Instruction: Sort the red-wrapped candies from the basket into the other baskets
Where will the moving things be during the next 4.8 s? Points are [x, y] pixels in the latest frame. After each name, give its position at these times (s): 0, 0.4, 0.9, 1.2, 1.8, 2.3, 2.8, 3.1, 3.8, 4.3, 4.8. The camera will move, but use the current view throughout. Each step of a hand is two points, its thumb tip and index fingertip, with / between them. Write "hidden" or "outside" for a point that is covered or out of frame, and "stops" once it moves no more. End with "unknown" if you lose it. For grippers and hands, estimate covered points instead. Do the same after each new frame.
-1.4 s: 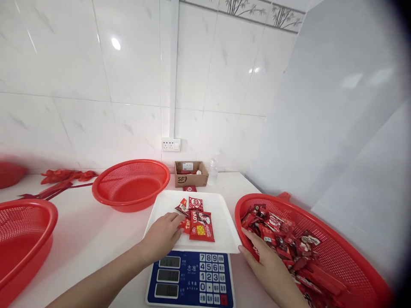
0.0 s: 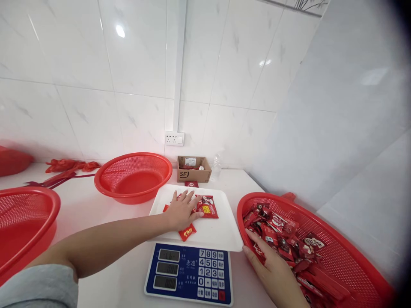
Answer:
red LOVE packet with yellow patch: [207, 207] [206, 200] [182, 201] [187, 203] [185, 174] [143, 179] stops
small red candy with gold lettering: [187, 232] [193, 235] [193, 235] [193, 235] [193, 235] [193, 235] [193, 235] [193, 235] [193, 235] [196, 236] hidden
red packet with white lettering: [183, 198] [177, 200] [163, 192] [157, 200] [159, 206] [159, 206] hidden hidden hidden hidden hidden
dark red candy with white lettering: hidden hidden [178, 219] [187, 213] [188, 182] hidden hidden hidden hidden hidden hidden
left hand: [204, 214]/[202, 197] [214, 218]/[215, 204] [185, 222]/[191, 200] [190, 219]/[196, 200] [189, 180]/[186, 175] [167, 197]/[168, 181] [184, 211]/[183, 209] [175, 186]/[174, 188] [172, 217]/[177, 210] [199, 234]/[199, 221] [192, 222]/[193, 219]

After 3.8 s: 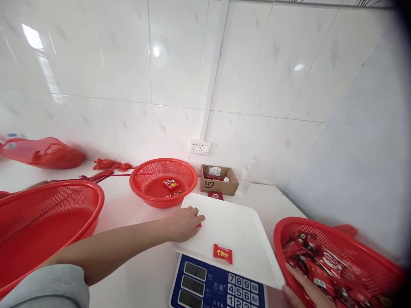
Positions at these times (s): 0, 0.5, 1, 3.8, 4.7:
left hand: [198, 228]/[202, 221] [228, 254]/[226, 238] [219, 238]/[219, 234] [170, 220]/[172, 217] [171, 221]/[173, 219]

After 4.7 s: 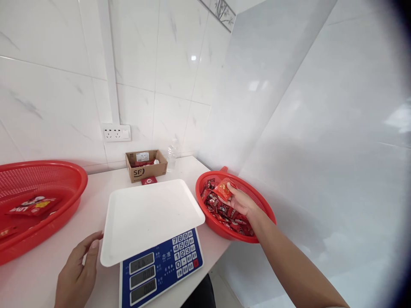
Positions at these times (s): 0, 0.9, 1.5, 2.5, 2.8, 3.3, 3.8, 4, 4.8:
large red packet with gold pattern: [223, 190] [166, 204] [161, 225] [146, 300] [144, 273] [166, 236] [150, 214] stops
left hand: [96, 240]/[100, 235] [94, 243]/[99, 236] [90, 246]/[97, 237] [148, 301]/[160, 288] [148, 273]/[155, 271] [175, 248]/[165, 267] [150, 221]/[136, 233] [138, 213]/[128, 212] [156, 218]/[155, 215]
right hand: [225, 183]/[220, 185] [166, 195]/[163, 198] [161, 217]/[161, 214] [164, 268]/[174, 289] [156, 259]/[168, 271] [174, 229]/[180, 240] [220, 212]/[214, 202] [227, 222]/[215, 213] [229, 196]/[224, 191]

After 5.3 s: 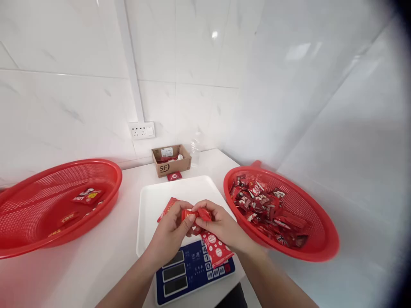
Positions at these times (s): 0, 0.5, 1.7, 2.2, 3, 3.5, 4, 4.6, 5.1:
red packet with white dots: [216, 247] [198, 226] [184, 258] [185, 244] [195, 216] [188, 213] stops
small orange-red candy: hidden [198, 192] hidden hidden [187, 184] stops
red candy with gold emblem: hidden hidden hidden [182, 213] [165, 204] [182, 211] [191, 220] [188, 217] [185, 229]
left hand: [194, 213]/[195, 211] [169, 199]/[169, 200] [180, 210]/[181, 220] [173, 204]/[176, 214] [171, 202]/[169, 212] [175, 205]/[177, 214] [184, 215]/[178, 232] [180, 208]/[184, 225] [194, 231]/[184, 247]
right hand: [195, 217]/[195, 212] [191, 197]/[187, 195] [178, 215]/[176, 232] [186, 205]/[182, 214] [202, 198]/[201, 191] [192, 211]/[189, 210] [180, 219]/[190, 236] [190, 216]/[188, 224] [193, 229]/[193, 244]

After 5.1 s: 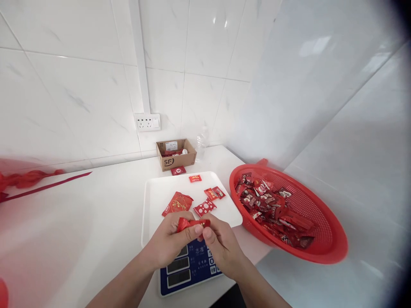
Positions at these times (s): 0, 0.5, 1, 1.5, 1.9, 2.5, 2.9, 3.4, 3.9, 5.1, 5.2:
small red candy with gold lettering: [211, 194] [211, 194] [211, 194] [211, 194] [211, 194] [211, 194] [210, 193] [209, 194] [200, 211] [205, 222] [206, 224]
red candy with gold emblem: [194, 224] [194, 226] [200, 213] [204, 216] [200, 225] [200, 223] [171, 202] [174, 198] hidden hidden hidden
left hand: [205, 227]/[193, 242] [199, 218]/[193, 241] [194, 212]/[196, 219] [197, 216]/[199, 219] [202, 226]/[204, 224] [200, 225]/[201, 226] [170, 191]/[171, 210] [174, 191]/[171, 201] [189, 205]/[196, 206] [196, 219]/[200, 227] [198, 221]/[202, 229]
right hand: [204, 225]/[202, 240] [197, 236]/[193, 240] [208, 214]/[207, 225] [201, 221]/[196, 220] [202, 226]/[197, 227] [201, 228]/[208, 238] [213, 195]/[211, 193] [208, 196]/[208, 194] [198, 214]/[200, 205] [196, 220]/[209, 234] [197, 220]/[209, 238]

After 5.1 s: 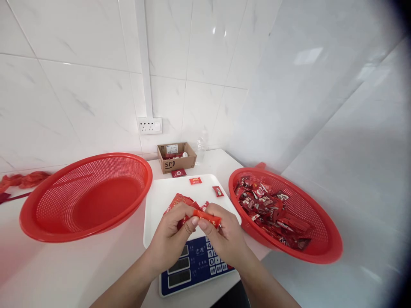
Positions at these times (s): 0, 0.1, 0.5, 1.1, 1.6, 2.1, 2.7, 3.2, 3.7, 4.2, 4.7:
red packet with white dots: [205, 206] [205, 206] [205, 206] [205, 206] [205, 206] [205, 206] [205, 206] [205, 206] [205, 206] [204, 215] [208, 216]
small red candy with gold lettering: [207, 217] [208, 219] [208, 218] [218, 210] [209, 194] [196, 197] stops
red candy with gold emblem: hidden hidden hidden [181, 202] [176, 197] [179, 198] [194, 214] [199, 220] [192, 216] [177, 198] [176, 198]
left hand: [198, 217]/[201, 225] [199, 219]/[203, 227] [198, 216]/[200, 226] [186, 205]/[190, 195] [180, 199]/[184, 193] [182, 201]/[180, 185] [194, 218]/[200, 203] [198, 222]/[201, 207] [195, 219]/[198, 205] [176, 196]/[171, 194] [177, 198]/[173, 195]
right hand: [198, 218]/[210, 232] [199, 218]/[210, 235] [198, 219]/[209, 230] [213, 206]/[211, 215] [207, 190]/[206, 199] [203, 200]/[202, 194] [193, 217]/[192, 214] [198, 216]/[209, 232] [206, 210]/[198, 221] [207, 217]/[201, 199] [212, 205]/[205, 203]

